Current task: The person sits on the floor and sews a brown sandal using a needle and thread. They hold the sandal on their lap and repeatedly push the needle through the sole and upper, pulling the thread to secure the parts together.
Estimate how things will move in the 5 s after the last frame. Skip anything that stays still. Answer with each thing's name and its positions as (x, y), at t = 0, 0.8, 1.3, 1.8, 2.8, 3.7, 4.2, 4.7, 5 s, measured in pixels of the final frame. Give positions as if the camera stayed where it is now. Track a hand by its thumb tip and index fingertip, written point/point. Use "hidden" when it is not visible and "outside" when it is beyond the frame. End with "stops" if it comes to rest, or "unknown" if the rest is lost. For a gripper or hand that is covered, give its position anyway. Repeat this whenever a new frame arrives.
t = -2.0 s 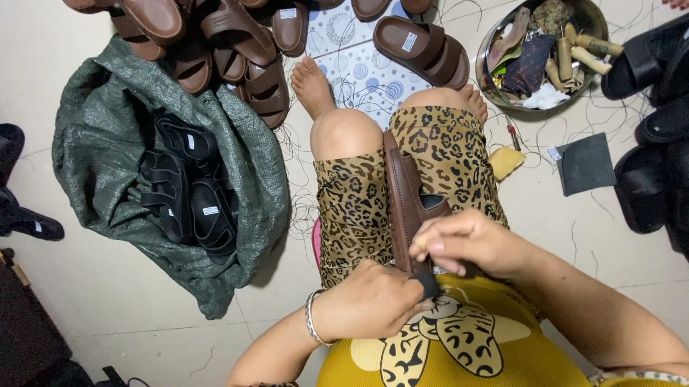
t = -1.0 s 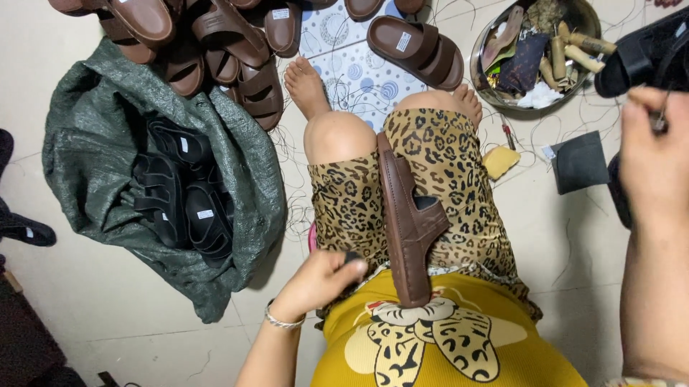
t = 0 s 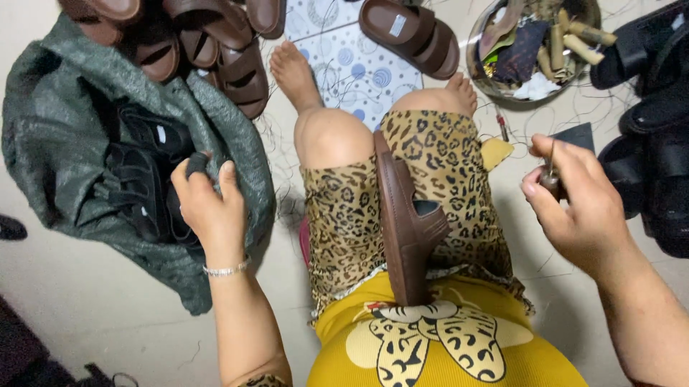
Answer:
brown sandal: (408, 223) (405, 216) (403, 215) (405, 217) (402, 225) (407, 237) (407, 231) stops
sewing awl with wooden handle: (550, 178) (431, 233) (420, 232) (464, 232) (440, 222) (442, 245) (575, 178) (565, 180) (559, 181)
left hand: (235, 161)/(227, 160) (403, 265)/(376, 189) (353, 250)/(358, 241) (336, 234)/(328, 216) (438, 295)/(385, 224) (376, 267)/(376, 243) (354, 282)/(375, 282) (232, 108)/(263, 99) (226, 156)/(217, 169)
right hand: (520, 186)/(521, 151) (442, 251)/(428, 245) (412, 245)/(407, 218) (452, 247)/(452, 250) (442, 212)/(450, 217) (427, 249)/(426, 244) (559, 198)/(559, 168) (478, 275)/(461, 294) (529, 192)/(527, 155)

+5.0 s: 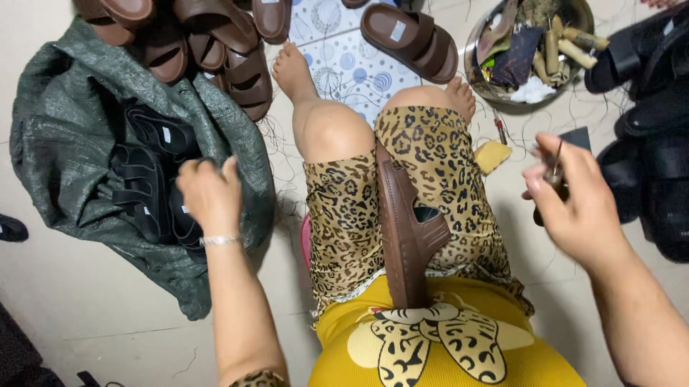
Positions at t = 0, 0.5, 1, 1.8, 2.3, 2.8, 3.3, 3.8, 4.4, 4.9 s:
brown sandal: (406, 226) (404, 223) (402, 220) (400, 218) (406, 216) (408, 222) (402, 206) (407, 223) stops
sewing awl with wooden handle: (553, 175) (445, 233) (422, 234) (424, 226) (433, 233) (470, 222) (462, 212) (497, 198) (538, 181) (469, 188)
thin dark sewing thread: hidden hidden hidden hidden hidden hidden hidden hidden (452, 199) (426, 206)
left hand: (231, 154)/(221, 166) (399, 267)/(380, 190) (399, 262)/(372, 189) (373, 257)/(368, 256) (395, 245)/(394, 232) (228, 206)/(204, 225) (423, 230)/(409, 254) (351, 233)/(353, 235) (362, 243)/(366, 231) (367, 246)/(371, 236)
right hand: (525, 186)/(523, 151) (456, 258)/(421, 235) (419, 244)/(421, 241) (417, 234)/(411, 209) (441, 241)/(425, 211) (467, 238)/(471, 255) (434, 218)/(423, 222) (410, 233)/(400, 225) (502, 173)/(500, 170) (440, 191)/(437, 192)

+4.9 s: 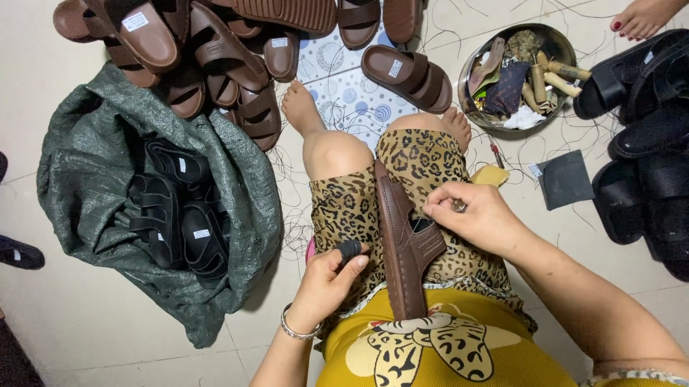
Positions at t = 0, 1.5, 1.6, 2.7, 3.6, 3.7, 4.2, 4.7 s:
sewing awl with wooden handle: (459, 205) hidden (652, 139) hidden (430, 236) (415, 235) (416, 237) (466, 217)
left hand: (365, 261)/(369, 253) (352, 261)/(356, 249) (364, 286)/(349, 299) (209, 186)/(192, 196) (398, 263)/(379, 198) (396, 262)/(377, 198) (363, 249)/(367, 239) (310, 224)/(311, 218)
right hand: (432, 209)/(430, 210) (524, 159)/(518, 158) (613, 131)/(611, 120) (503, 202)/(494, 169) (452, 258)/(415, 237) (424, 238)/(418, 237) (411, 243)/(403, 220) (478, 227)/(456, 203)

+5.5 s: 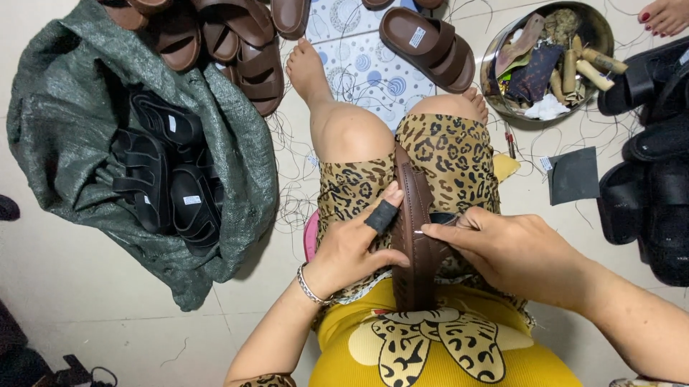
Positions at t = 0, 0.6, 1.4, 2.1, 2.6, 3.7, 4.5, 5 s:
sewing awl with wooden handle: (454, 226) (431, 228) (473, 244) (575, 188) (460, 250) hidden hidden (475, 226)
left hand: (410, 264)/(397, 193) (368, 253)/(367, 251) (347, 220)/(342, 196) (305, 216)/(298, 199) (418, 260)/(406, 253) (380, 268)/(362, 279) (281, 115)/(305, 111) (379, 234)/(373, 184)
right hand: (462, 250)/(429, 230) (426, 236)/(422, 218) (449, 262)/(456, 270) (530, 181)/(528, 180) (452, 266)/(436, 256) (595, 201)/(589, 189) (488, 207)/(487, 249) (482, 247)/(448, 219)

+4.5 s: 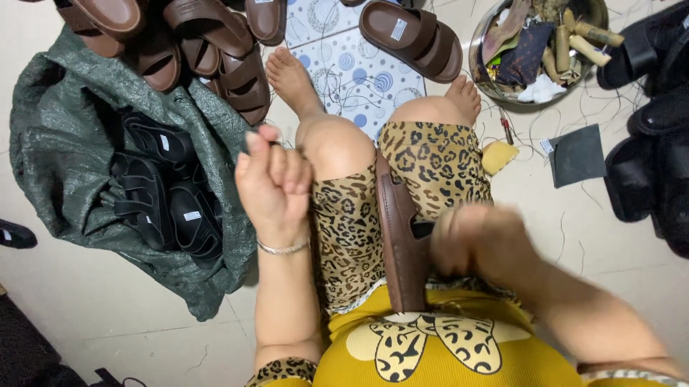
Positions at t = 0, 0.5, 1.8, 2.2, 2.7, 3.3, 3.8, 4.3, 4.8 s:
sewing awl with wooden handle: hidden (460, 231) (423, 240) (533, 217) (448, 228) (419, 234) (518, 240) (468, 242) (445, 246)
left hand: (252, 136)/(274, 130) (357, 251)/(347, 201) (381, 245)/(386, 244) (336, 231)/(330, 210) (374, 257)/(375, 243) (360, 279)/(367, 274) (345, 239)/(340, 217) (291, 227)/(292, 212) (287, 233)/(277, 213)
right hand: (465, 218)/(468, 258) (468, 252)/(432, 225) (422, 252)/(412, 223) (506, 234)/(486, 204) (456, 253)/(421, 232) (415, 243)/(416, 223) (508, 251)/(479, 220) (438, 256)/(432, 247) (457, 239)/(446, 231)

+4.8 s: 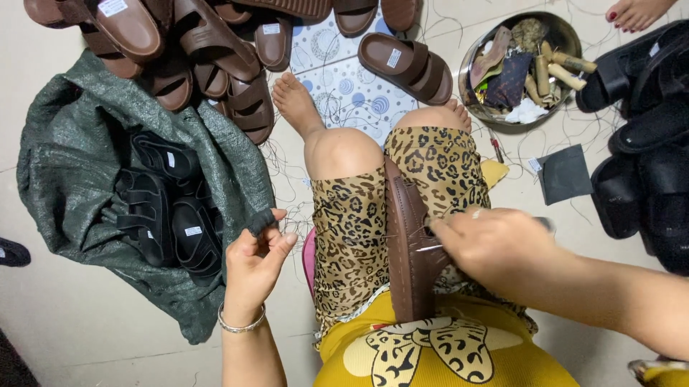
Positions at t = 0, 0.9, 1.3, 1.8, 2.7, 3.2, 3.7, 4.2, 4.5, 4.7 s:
sewing awl with wooden handle: (444, 246) (474, 239) (475, 212) (449, 229) (415, 226) (446, 227) (457, 222) (454, 267) (440, 202) (468, 209)
thin dark sewing thread: (416, 234) (437, 243) (426, 243) (422, 213) hidden hidden (426, 214) (418, 224) (422, 163) (435, 226)
left hand: (292, 235)/(283, 216) (394, 269)/(380, 238) (392, 270)/(361, 287) (382, 251)/(371, 195) (388, 252)/(375, 219) (397, 254)/(386, 257) (396, 230)/(393, 218) (338, 217)/(335, 201) (343, 217)/(340, 206) (323, 202)/(313, 195)
right hand: (455, 239)/(443, 232) (464, 246)/(457, 236) (450, 208)/(459, 239) (459, 246)/(424, 224) (412, 236)/(412, 217) (444, 239)/(444, 222) (487, 240)/(457, 211) (447, 264)/(455, 266) (433, 193)/(433, 191) (456, 182)/(454, 188)

